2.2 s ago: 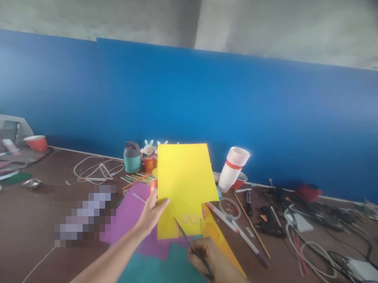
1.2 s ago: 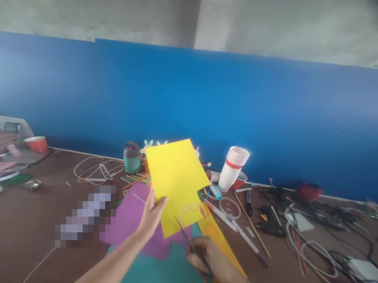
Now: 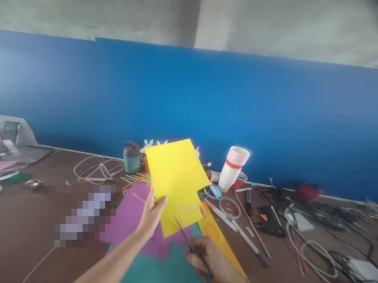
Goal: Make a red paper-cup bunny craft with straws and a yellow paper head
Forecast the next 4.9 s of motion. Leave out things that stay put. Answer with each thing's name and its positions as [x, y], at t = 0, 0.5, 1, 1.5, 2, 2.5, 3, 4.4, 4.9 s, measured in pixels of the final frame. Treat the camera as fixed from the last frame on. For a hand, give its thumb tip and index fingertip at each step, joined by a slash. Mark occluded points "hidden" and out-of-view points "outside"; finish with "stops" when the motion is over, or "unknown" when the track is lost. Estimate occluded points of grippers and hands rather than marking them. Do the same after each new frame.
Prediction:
large yellow paper sheet: [177, 185] [176, 184] [176, 183] [174, 182] [171, 180] stops
black-handled scissors: [193, 248] [193, 248] [193, 248] [193, 246] [194, 243] [194, 243] stops
right hand: [189, 261]/[193, 264] [188, 259]/[193, 264] [189, 256]/[197, 263] [187, 252]/[196, 261] [184, 248]/[198, 258] [185, 245]/[196, 257] [185, 243]/[193, 254] [183, 242]/[193, 253] [183, 241]/[192, 251]

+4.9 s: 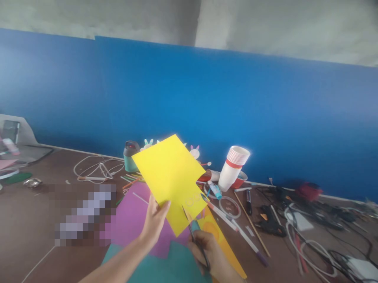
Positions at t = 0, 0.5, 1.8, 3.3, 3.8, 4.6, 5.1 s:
large yellow paper sheet: [171, 181] [172, 182] [176, 184] [160, 170] [161, 170] [166, 175] [175, 180]
black-handled scissors: [194, 239] [194, 240] [211, 226] [200, 228] [203, 224] [205, 224] [203, 232]
left hand: [170, 199]/[163, 185] [171, 200]/[162, 184] [174, 203]/[165, 185] [161, 193]/[155, 182] [161, 193]/[154, 182] [161, 194]/[157, 186] [163, 192]/[159, 179]
right hand: [183, 240]/[192, 250] [184, 240]/[191, 249] [197, 228]/[196, 209] [196, 234]/[195, 228] [201, 230]/[198, 220] [199, 229]/[199, 229] [200, 241]/[198, 241]

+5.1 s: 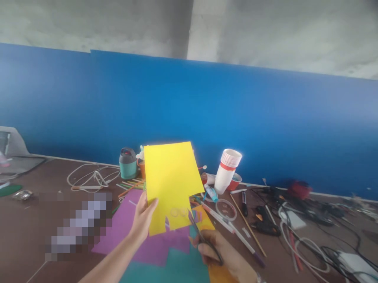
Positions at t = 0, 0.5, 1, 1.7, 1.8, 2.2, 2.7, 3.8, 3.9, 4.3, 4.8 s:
large yellow paper sheet: [171, 185] [174, 189] [182, 194] [187, 203] [187, 203] [189, 206] [188, 204] [185, 196] [184, 195] [182, 192] [185, 193]
black-handled scissors: [200, 237] [199, 234] [198, 247] [200, 260] [200, 260] [201, 264] [200, 259] [198, 253] stops
left hand: [159, 197]/[155, 185] [163, 201]/[157, 188] [165, 202]/[165, 190] [169, 206]/[169, 193] [169, 206]/[169, 194] [171, 208]/[172, 197] [169, 206]/[170, 193] [168, 204]/[170, 192] [168, 204]/[169, 192] [167, 204]/[166, 191] [168, 205]/[167, 190]
right hand: [197, 246]/[196, 246] [193, 242]/[192, 243] [198, 265]/[195, 257] [200, 282]/[195, 269] [201, 282]/[196, 271] outside/[197, 276] outside/[198, 276] [196, 275]/[195, 269] [195, 271]/[194, 265] [195, 264]/[193, 258] [193, 266]/[194, 259]

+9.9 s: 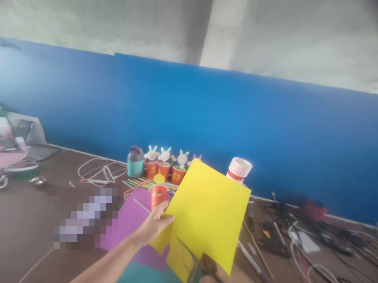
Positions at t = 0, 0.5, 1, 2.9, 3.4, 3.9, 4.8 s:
large yellow paper sheet: [204, 219] [178, 191] [181, 197] [180, 198] [178, 200] [175, 198] [171, 177]
black-handled scissors: hidden [201, 260] [202, 263] hidden hidden [198, 256] [223, 222]
yellow paper oval cutout: hidden hidden hidden hidden hidden [194, 221] [212, 223]
left hand: [177, 217]/[180, 206] [165, 200]/[166, 189] [172, 206]/[167, 190] [173, 211]/[167, 194] [174, 212]/[166, 195] [171, 209]/[164, 194] [164, 202]/[161, 189]

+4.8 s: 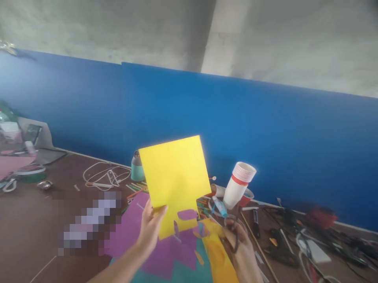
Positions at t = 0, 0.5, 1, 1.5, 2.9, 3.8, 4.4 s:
large yellow paper sheet: [175, 181] [176, 249] [151, 255] [145, 244] stops
black-handled scissors: [228, 228] [252, 230] [233, 230] [215, 237] [210, 240] stops
yellow paper oval cutout: [216, 229] [231, 222] [211, 227] [201, 218] [204, 223] stops
left hand: [169, 206]/[165, 193] [153, 221]/[160, 215] [175, 228]/[179, 218] [201, 219]/[196, 227] [207, 224]/[197, 233] [205, 224]/[197, 232] [205, 221]/[198, 228]
right hand: [221, 226]/[226, 222] [239, 228]/[244, 222] [220, 227]/[224, 222] [205, 234]/[203, 234] [201, 239]/[198, 239] [203, 239]/[200, 236] [200, 239]/[201, 241]

